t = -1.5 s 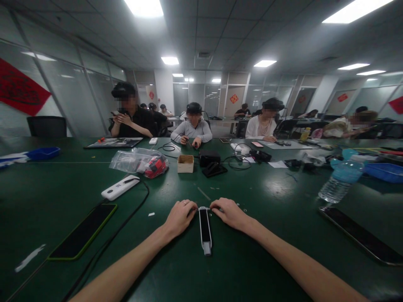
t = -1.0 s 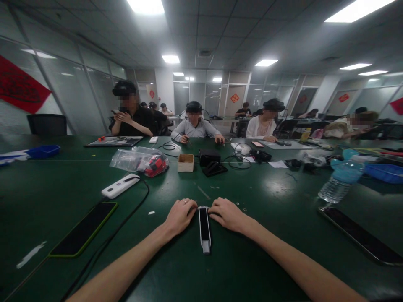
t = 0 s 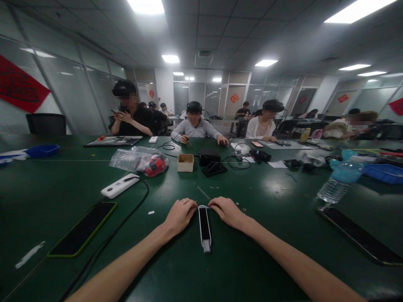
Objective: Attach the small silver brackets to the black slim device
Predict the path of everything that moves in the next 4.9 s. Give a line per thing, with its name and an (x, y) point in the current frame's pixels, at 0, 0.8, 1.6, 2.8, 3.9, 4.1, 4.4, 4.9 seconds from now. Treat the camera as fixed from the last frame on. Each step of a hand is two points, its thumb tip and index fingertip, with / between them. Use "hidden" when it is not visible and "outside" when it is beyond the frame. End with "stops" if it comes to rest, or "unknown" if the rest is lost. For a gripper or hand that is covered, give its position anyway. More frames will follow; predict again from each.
left hand: (194, 209)/(197, 209) (194, 209)/(197, 209) (194, 210)/(197, 209) (195, 211)/(197, 208) (201, 216)/(202, 210) (202, 215)/(203, 212) (201, 215)/(203, 212) (193, 213)/(194, 212)
right hand: (211, 207)/(208, 207) (211, 209)/(206, 208) (221, 200)/(217, 197) (243, 212)/(241, 214) (207, 212)/(204, 210) (205, 214)/(204, 212) (205, 214)/(203, 211) (214, 209)/(211, 207)

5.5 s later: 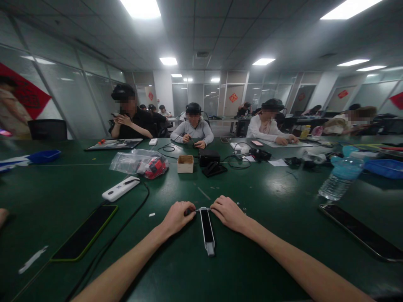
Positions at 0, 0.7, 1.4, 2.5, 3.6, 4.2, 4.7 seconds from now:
right hand: (212, 210)/(210, 210) (213, 210)/(210, 210) (212, 211)/(209, 210) (242, 197)/(242, 200) (230, 203)/(227, 201) (212, 210)/(209, 209) (212, 212)/(209, 210)

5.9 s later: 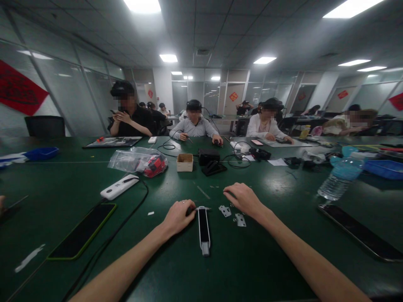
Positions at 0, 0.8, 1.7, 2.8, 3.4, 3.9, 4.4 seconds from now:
left hand: (195, 212)/(195, 211) (195, 211)/(194, 212) (200, 216)/(202, 216) (192, 213)/(194, 212) stops
right hand: (225, 194)/(224, 193) (246, 209)/(245, 212) (203, 215)/(202, 216) (214, 209)/(209, 209) (211, 210)/(208, 210) (211, 210)/(208, 210) (237, 194)/(235, 196)

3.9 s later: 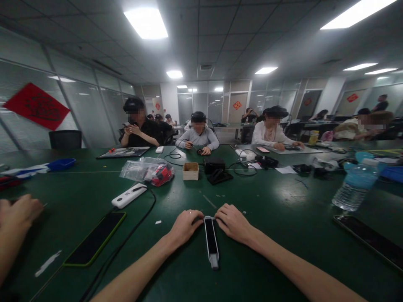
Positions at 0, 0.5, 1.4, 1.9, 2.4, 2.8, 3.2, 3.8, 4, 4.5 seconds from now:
right hand: (218, 220)/(215, 220) (244, 203)/(242, 205) (245, 215)/(245, 217) (229, 211)/(226, 210) (219, 220)/(216, 220) (218, 219)/(216, 219) (217, 218)/(215, 219) (217, 220)/(216, 218) stops

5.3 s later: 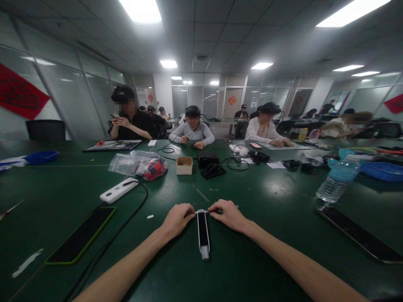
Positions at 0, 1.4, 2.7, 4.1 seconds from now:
right hand: (212, 214)/(208, 212) (231, 204)/(228, 207) (235, 209)/(235, 212) (234, 209)/(236, 213)

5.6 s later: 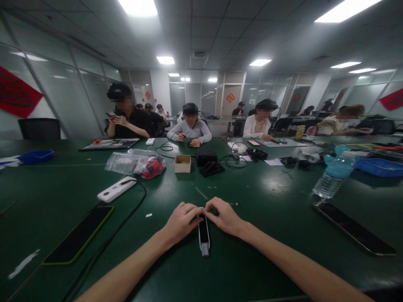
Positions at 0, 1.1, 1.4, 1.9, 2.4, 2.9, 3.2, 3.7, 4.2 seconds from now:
small silver bracket: hidden hidden hidden hidden hidden (222, 210) (223, 210) (199, 208) (186, 203)
left hand: (200, 218)/(203, 214) (188, 211)/(190, 210) (192, 213)/(193, 213) (194, 213)/(195, 213) (194, 212)/(196, 211) (193, 213)/(195, 209) (192, 211)/(195, 208) (200, 215)/(199, 210) (184, 203)/(186, 200)
right hand: (206, 213)/(206, 213) (212, 208)/(210, 208) (211, 211)/(209, 211) (209, 210)/(207, 211) (210, 210)/(209, 209) (223, 206)/(224, 207) (226, 205)/(224, 206) (207, 209)/(202, 210) (210, 210)/(207, 206)

